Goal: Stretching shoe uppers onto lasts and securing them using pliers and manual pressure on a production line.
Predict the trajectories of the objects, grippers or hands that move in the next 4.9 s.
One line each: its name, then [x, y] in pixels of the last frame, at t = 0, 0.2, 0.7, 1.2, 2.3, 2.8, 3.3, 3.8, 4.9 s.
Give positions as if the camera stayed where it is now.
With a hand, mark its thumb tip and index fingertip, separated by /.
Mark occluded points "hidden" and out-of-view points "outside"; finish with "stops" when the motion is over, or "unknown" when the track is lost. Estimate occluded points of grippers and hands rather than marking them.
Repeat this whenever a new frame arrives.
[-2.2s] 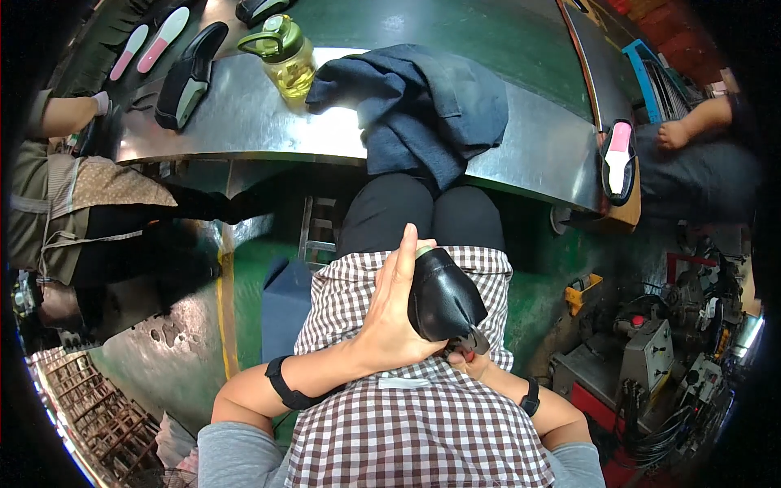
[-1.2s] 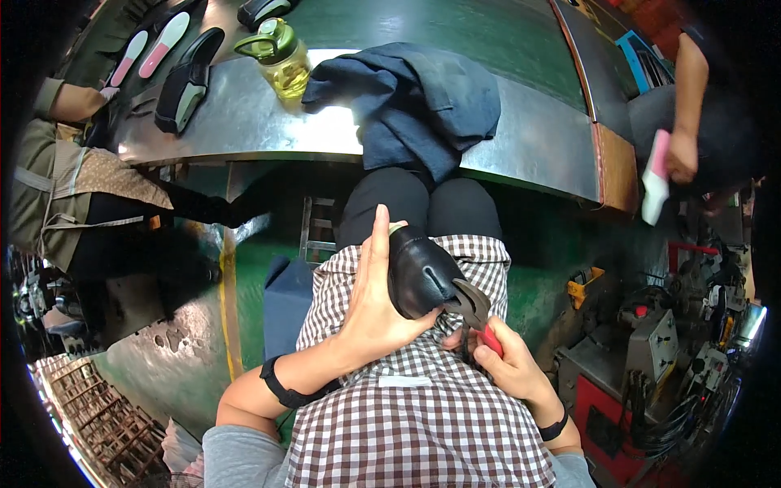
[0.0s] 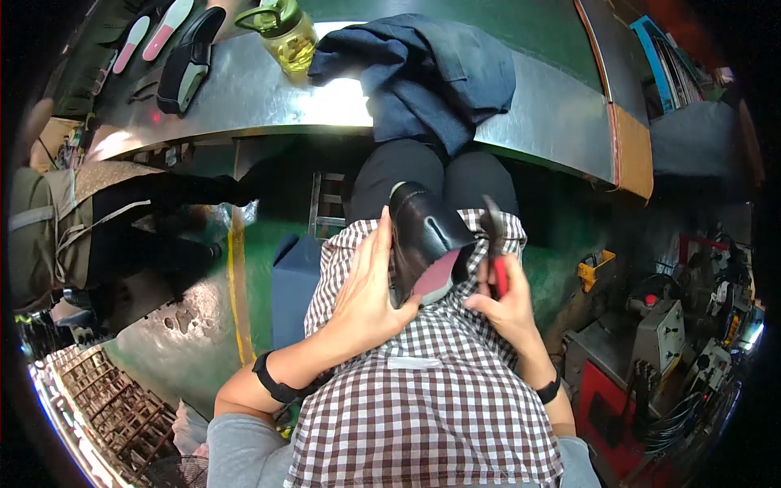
black shoe on last with pink and white insole: [428, 244] [432, 250] [423, 256] [533, 247] [634, 130] stops
red-handled lasting pliers: [495, 248] [473, 267] [461, 250] [564, 183] [648, 158] [587, 202] [573, 211] [554, 213] [508, 152]
black shoe on last with pink and white insole: [189, 61] [189, 61] [189, 61] [189, 61] [189, 61] [189, 61] [189, 61] [203, 60] [312, 284]
left hand: [416, 297]/[382, 210] [414, 307]/[380, 232] [400, 303]/[381, 246] [452, 244]/[443, 166] [410, 13]/outside [321, 34]/[252, 44] [248, 74]/[193, 70] [199, 85]/[169, 94] [266, 306]/[266, 214]
right hand: [460, 298]/[488, 273] [446, 282]/[468, 272] [455, 277]/[464, 264] [545, 227]/[548, 199] [641, 162]/[646, 167] [574, 206]/[576, 217] [557, 219]/[563, 229] [537, 221]/[544, 228] [484, 209]/[482, 183]

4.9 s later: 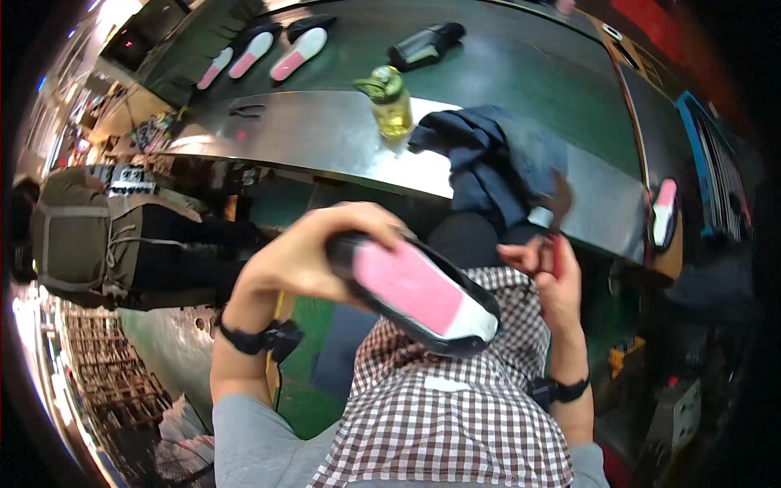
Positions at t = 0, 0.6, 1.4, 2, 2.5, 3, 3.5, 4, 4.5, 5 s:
red-handled lasting pliers: [555, 228] [543, 256] [594, 271] [530, 321] [550, 312] [520, 341] [543, 324] [524, 344] [526, 357] [519, 336]
black shoe on last with pink and white insole: [415, 293] [497, 305] [502, 307] [498, 310] [510, 318] [497, 311] [509, 297] [495, 299] [497, 308] [482, 291]
left hand: [363, 308]/[393, 239] [508, 277]/[512, 228] [504, 265]/[515, 243] [491, 233]/[509, 243] [538, 300]/[522, 243] [494, 331]/[491, 232] [512, 317]/[491, 233] [496, 329]/[460, 246] [501, 345]/[454, 258] [488, 325]/[459, 244]
right hand: [534, 268]/[534, 251] [514, 280]/[533, 281] [565, 309]/[572, 273] [535, 357]/[512, 349] [551, 347]/[537, 347] [509, 363]/[512, 365] [530, 352]/[529, 356] [502, 359]/[505, 336] [496, 359]/[501, 333] [508, 357]/[500, 344]

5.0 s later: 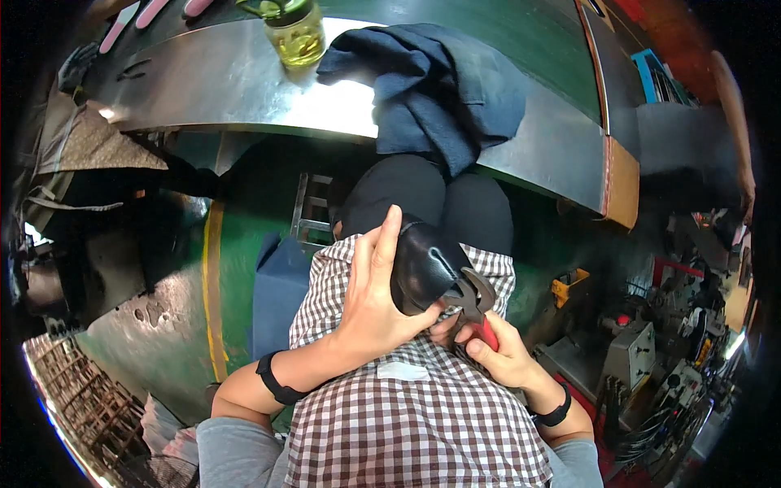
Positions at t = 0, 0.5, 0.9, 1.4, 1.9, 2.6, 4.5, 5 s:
red-handled lasting pliers: [476, 311] [464, 316] [471, 326] [474, 318] [508, 262] [412, 269] [649, 196] [634, 161]
black shoe on last with pink and white insole: [428, 266] [428, 272] [433, 279] [439, 274] [426, 279] [363, 285] [627, 216] [632, 152]
left hand: [437, 302]/[393, 207] [429, 305]/[403, 221] [438, 319]/[380, 226] [445, 308]/[390, 217] [412, 316]/[378, 211] [366, 317]/[374, 325] [494, 207]/[467, 138] outside
right hand: [466, 339]/[454, 321] [447, 338]/[444, 326] [441, 340]/[441, 314] [448, 332]/[449, 300] [464, 302]/[487, 283] [422, 306]/[435, 288] [641, 215]/[647, 199] [633, 179]/[639, 176]

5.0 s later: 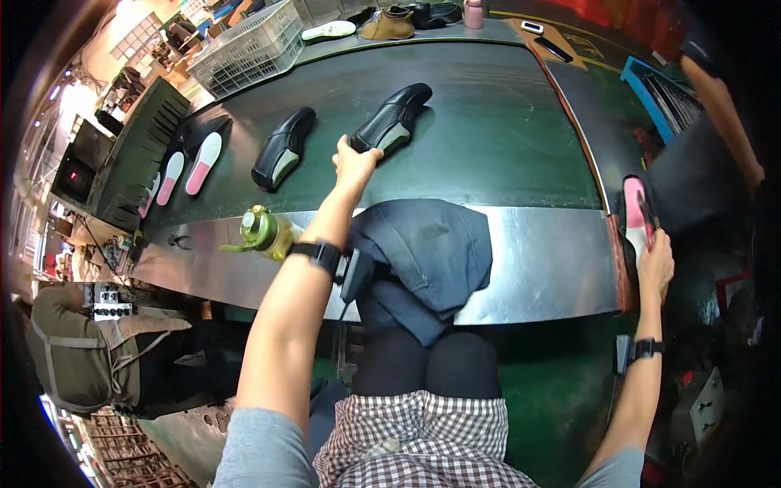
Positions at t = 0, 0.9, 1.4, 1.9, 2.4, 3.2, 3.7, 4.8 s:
red-handled lasting pliers: [647, 222] [601, 361] [499, 374] [535, 367] [471, 410] [427, 413] [425, 412] [445, 418]
black shoe on last with pink and white insole: [390, 121] [405, 130] [407, 183] [376, 484] [398, 462] [373, 450] [367, 448] [356, 467]
left hand: [381, 152]/[341, 137] [419, 136]/[409, 142] [403, 208]/[414, 192] [345, 416]/[401, 416] [424, 433]/[385, 376] [371, 437]/[357, 389] [376, 448]/[377, 422] [358, 390]/[372, 366]
right hand: [651, 243]/[657, 236] [591, 361]/[589, 357] [485, 389]/[502, 394] [512, 386]/[512, 384] [453, 434]/[457, 426] [422, 441]/[431, 429] [414, 446]/[423, 431] [432, 452]/[435, 438]

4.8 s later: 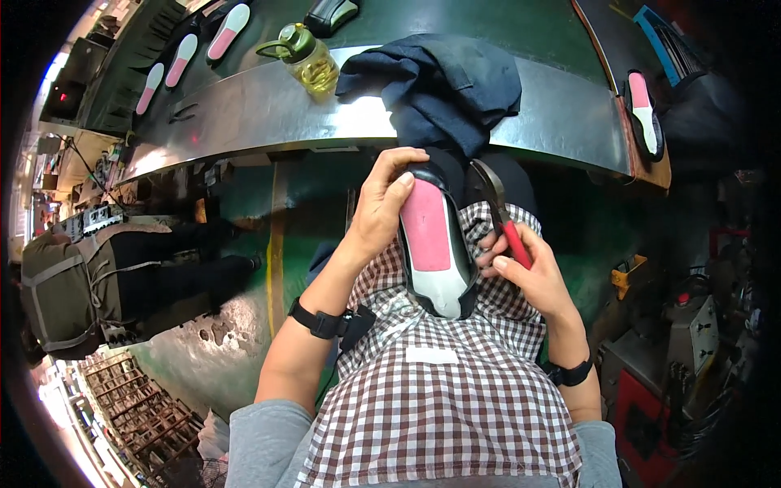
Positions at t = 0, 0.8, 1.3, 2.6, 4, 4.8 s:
red-handled lasting pliers: [503, 217] [469, 149] [474, 142] [458, 150] [453, 156] [482, 139]
black shoe on last with pink and white insole: [434, 240] [439, 239] [444, 232] [434, 234] [431, 220] [443, 220]
left hand: [411, 178]/[424, 156] [434, 184]/[431, 165] [432, 175]/[432, 158] [423, 177]/[415, 165] [404, 207]/[415, 175] [456, 214]/[441, 152]
right hand: [491, 263]/[491, 249] [465, 197]/[464, 164] [471, 176]/[469, 157] [463, 181]/[461, 165] [454, 186]/[462, 166] [471, 177]/[478, 162]

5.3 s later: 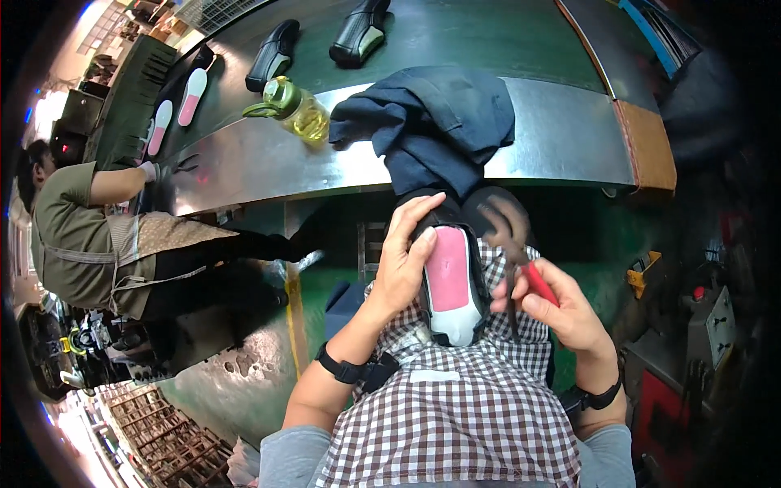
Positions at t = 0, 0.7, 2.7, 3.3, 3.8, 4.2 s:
red-handled lasting pliers: [519, 260] [495, 257] [514, 271] [515, 292] [523, 301] [525, 305]
black shoe on last with pink and white insole: [450, 277] [456, 285] [450, 251] [462, 255] [471, 265] [436, 265]
left hand: [433, 234]/[439, 200] [440, 224]/[448, 200] [466, 281]/[406, 199] [469, 292]/[394, 211] [469, 303]/[400, 215] [441, 302]/[387, 215]
right hand: [519, 298]/[515, 291] [501, 285]/[497, 293] [525, 325]/[515, 315] [499, 316]/[500, 303] [501, 317]/[497, 301] [519, 334]/[513, 336]

